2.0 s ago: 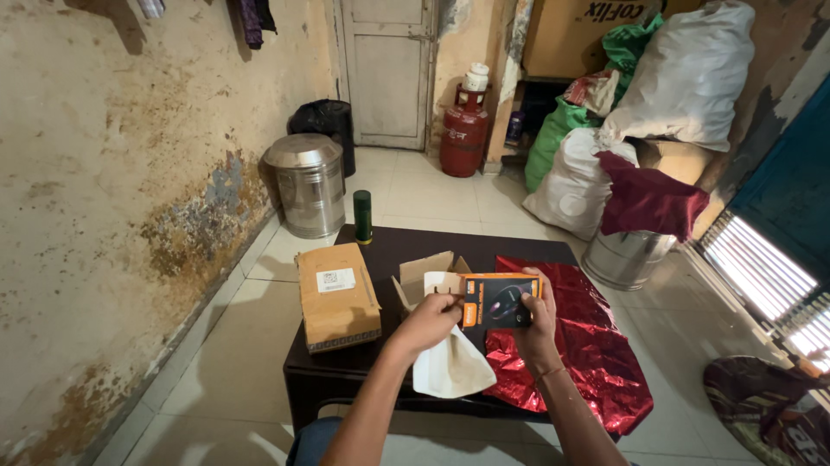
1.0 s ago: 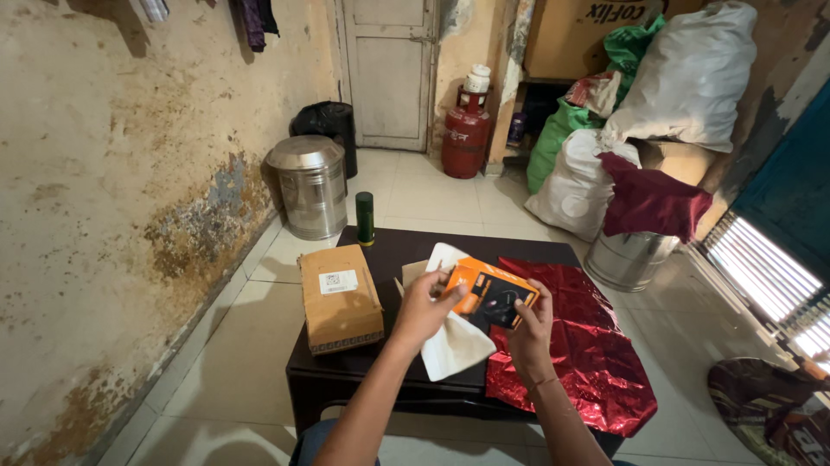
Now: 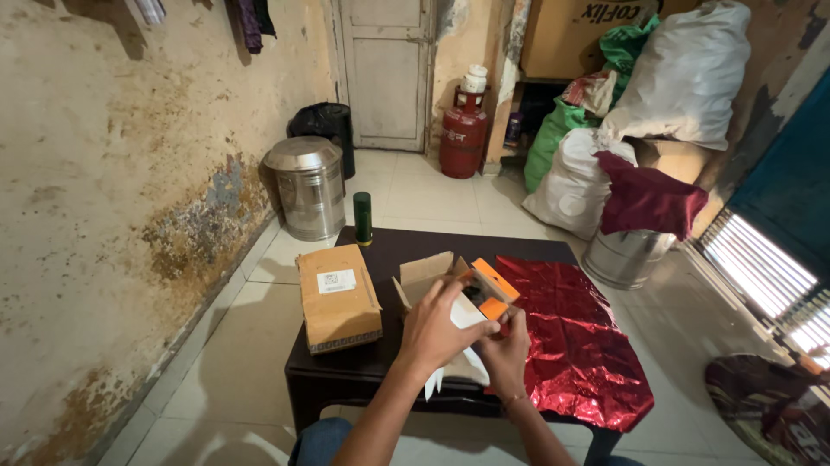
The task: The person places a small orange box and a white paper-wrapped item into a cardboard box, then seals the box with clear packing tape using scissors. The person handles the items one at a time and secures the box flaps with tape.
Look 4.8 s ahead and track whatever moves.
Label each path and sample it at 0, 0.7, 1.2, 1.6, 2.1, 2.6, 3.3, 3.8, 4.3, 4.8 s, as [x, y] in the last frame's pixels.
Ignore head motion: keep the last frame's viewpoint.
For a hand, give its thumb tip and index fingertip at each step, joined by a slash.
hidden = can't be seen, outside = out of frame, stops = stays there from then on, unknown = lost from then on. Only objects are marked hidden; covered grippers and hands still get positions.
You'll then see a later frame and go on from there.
small orange and black product box: [477, 300] [449, 303] [449, 304] [448, 306] [446, 308] [444, 308] [455, 309] [460, 309] [465, 306] [473, 305]
computer mouse in plastic wrap: hidden hidden [470, 300] [490, 296] [497, 304] [517, 285] [481, 296] [468, 291] [467, 298] hidden
left hand: [492, 330]/[467, 277] [462, 338]/[467, 284] [456, 328]/[459, 270] [465, 332]/[457, 286] [460, 337]/[461, 278] [467, 341]/[466, 276] [474, 333]/[440, 264] [484, 323]/[438, 270] [482, 327]/[452, 281] [484, 328]/[451, 272]
right hand: [475, 324]/[496, 317] [474, 308]/[476, 306] [490, 299]/[486, 302] [522, 296]/[510, 297] [506, 304]/[507, 292] [534, 290]/[523, 279] [471, 306]/[495, 279] [472, 303]/[489, 277] [483, 306]/[492, 286] [485, 304]/[515, 275]

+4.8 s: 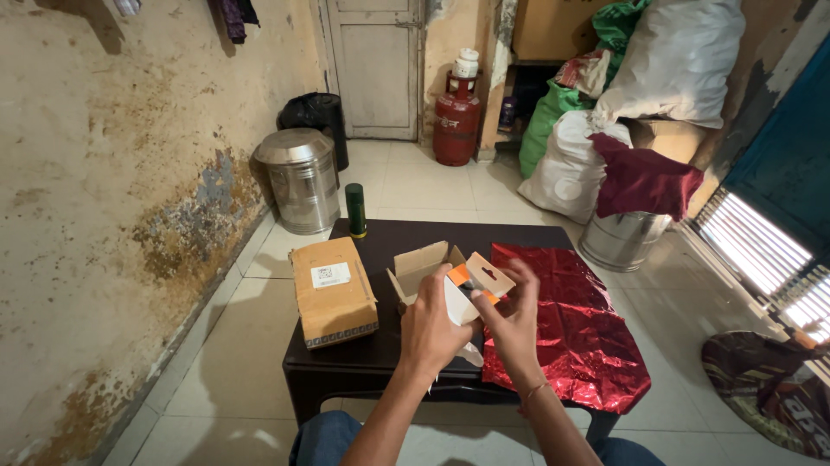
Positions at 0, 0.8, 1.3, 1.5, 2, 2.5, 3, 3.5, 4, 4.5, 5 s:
small orange and black product box: [468, 295] [478, 284] [475, 280] [473, 279] [476, 282] [479, 288] [485, 276] [470, 277] [470, 276] [476, 278] [455, 253]
white paper sheet: [468, 352] [467, 349] [477, 349] [477, 348] [470, 341] [465, 334] [456, 346] [456, 343] [456, 345] [458, 349] [433, 320]
left hand: [480, 318]/[445, 263] [471, 278]/[461, 276] [489, 278]/[461, 271] [494, 275]/[454, 268] [477, 268]/[463, 262] [472, 271]/[465, 261] [495, 313]/[453, 243] [483, 304]/[451, 247] [479, 308]/[443, 240] [486, 313]/[453, 243] [470, 290]/[422, 219]
right hand: [480, 295]/[510, 264] [506, 276]/[499, 261] [502, 281]/[489, 275] [497, 280]/[494, 261] [499, 279]/[491, 267] [503, 281]/[485, 277] [524, 269]/[508, 255] [473, 292]/[492, 253] [473, 288]/[490, 249] [510, 264]/[508, 260] [486, 235]/[481, 228]

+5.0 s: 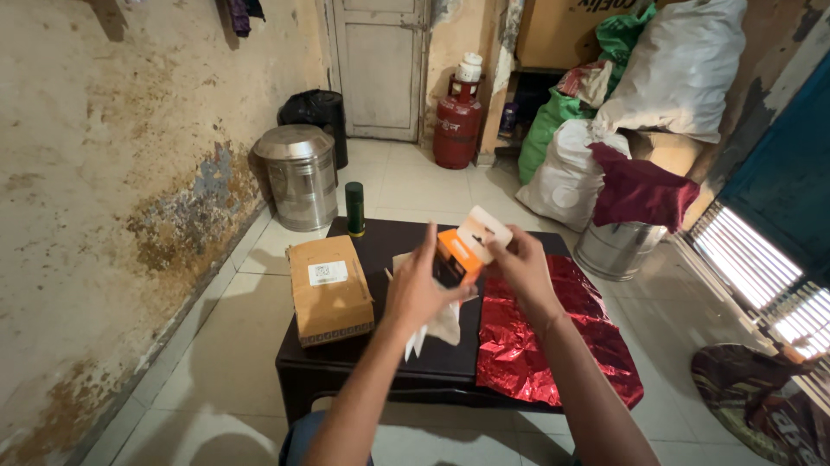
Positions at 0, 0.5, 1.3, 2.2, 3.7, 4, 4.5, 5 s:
small orange and black product box: [459, 256] [432, 252] [442, 278] [440, 288] [428, 298] hidden hidden hidden
white paper sheet: [434, 324] [405, 312] [378, 300] [382, 303] [426, 271] [428, 282] [437, 298] [440, 299]
left hand: [472, 294]/[427, 220] [429, 288]/[402, 231] [434, 301]/[422, 266] [425, 304]/[427, 300] [428, 224]/[423, 215] [412, 249]/[410, 248] [415, 276]/[424, 269] [431, 287]/[426, 272]
right hand: [491, 240]/[486, 232] [463, 240]/[462, 236] [458, 266]/[463, 269] [454, 282]/[458, 280] [463, 242]/[432, 253] [443, 275]/[444, 259] [456, 293]/[442, 275] [475, 279]/[460, 267]

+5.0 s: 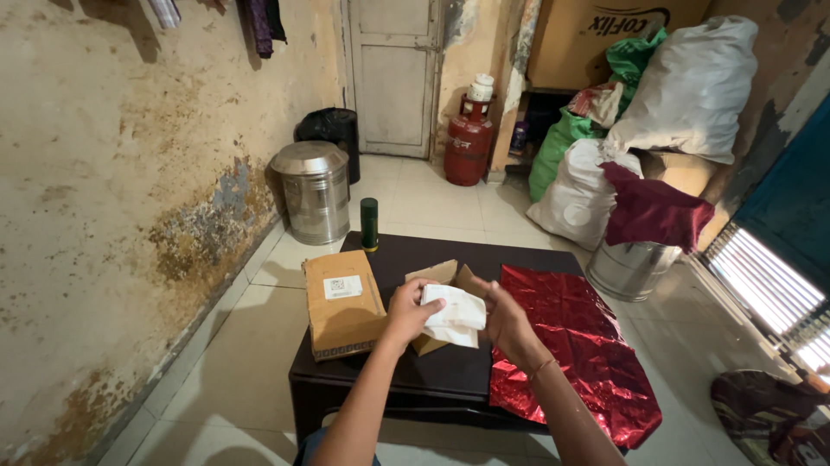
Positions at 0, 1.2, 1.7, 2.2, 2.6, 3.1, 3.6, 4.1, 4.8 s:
white paper sheet: [453, 315] [477, 293] [475, 288] [478, 283] [468, 290] [468, 288] [459, 294] [438, 302] [461, 297]
left hand: [444, 303]/[439, 288] [436, 290]/[433, 292] [445, 313]/[431, 283] [448, 298]/[455, 295] [451, 314]/[455, 295] [447, 318]/[462, 290] [440, 312]/[448, 281] [436, 280]/[452, 276] [455, 301]/[440, 266]
right hand: [489, 296]/[473, 284] [468, 299]/[468, 294] [471, 311]/[478, 288] [476, 302]/[477, 309] [484, 300]/[509, 286] [448, 321]/[445, 284] [498, 284]/[494, 274] [456, 301]/[469, 275] [478, 307]/[472, 285]

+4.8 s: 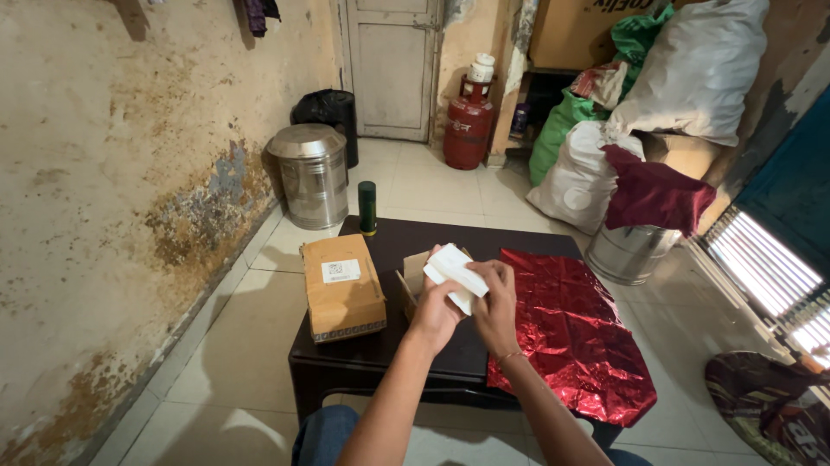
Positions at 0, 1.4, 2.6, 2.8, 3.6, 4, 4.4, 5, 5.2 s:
white paper sheet: [455, 276] [426, 285] [451, 303] [451, 303] [451, 303] [451, 303] [451, 303] [451, 303] hidden
small cardboard box with flaps: [425, 287] [431, 286] [433, 281] [445, 304] [454, 309] [452, 310] stops
left hand: [454, 285]/[439, 251] [419, 305]/[397, 290] [417, 302]/[404, 289] [413, 302]/[403, 285] [424, 298]/[424, 300] [436, 313]/[426, 300] [434, 315]/[418, 293] [430, 314]/[423, 289] [427, 308]/[425, 292]
right hand: [476, 292]/[471, 270] [444, 274]/[445, 278] [437, 266]/[433, 263] [472, 252]/[472, 245] [488, 298]/[491, 288] [465, 304]/[479, 286] [461, 307]/[480, 288] [480, 350]/[475, 294] [465, 337]/[476, 295]

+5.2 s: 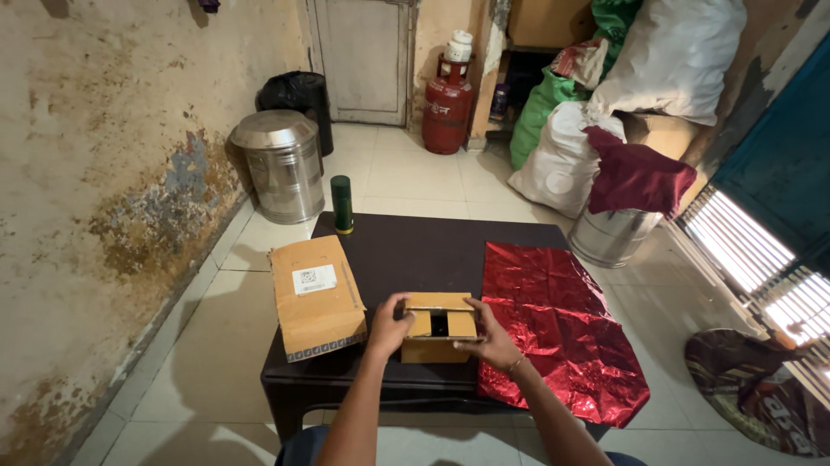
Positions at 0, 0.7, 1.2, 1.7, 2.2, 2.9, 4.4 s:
small cardboard box with flaps: [438, 329] [435, 322] [517, 337] outside outside [428, 307] [405, 312]
roll of packing tape: hidden hidden hidden outside outside [539, 287] [459, 268]
left hand: [413, 313]/[409, 296] [414, 302]/[392, 295] [497, 320]/[489, 302] [681, 446]/[660, 403] [675, 452]/[652, 406] [412, 295]/[390, 276] [446, 257]/[442, 255]
right hand: [455, 346]/[465, 298] [461, 308]/[463, 298] [562, 316]/[558, 311] outside outside [547, 309]/[538, 300] [470, 294]/[465, 278]

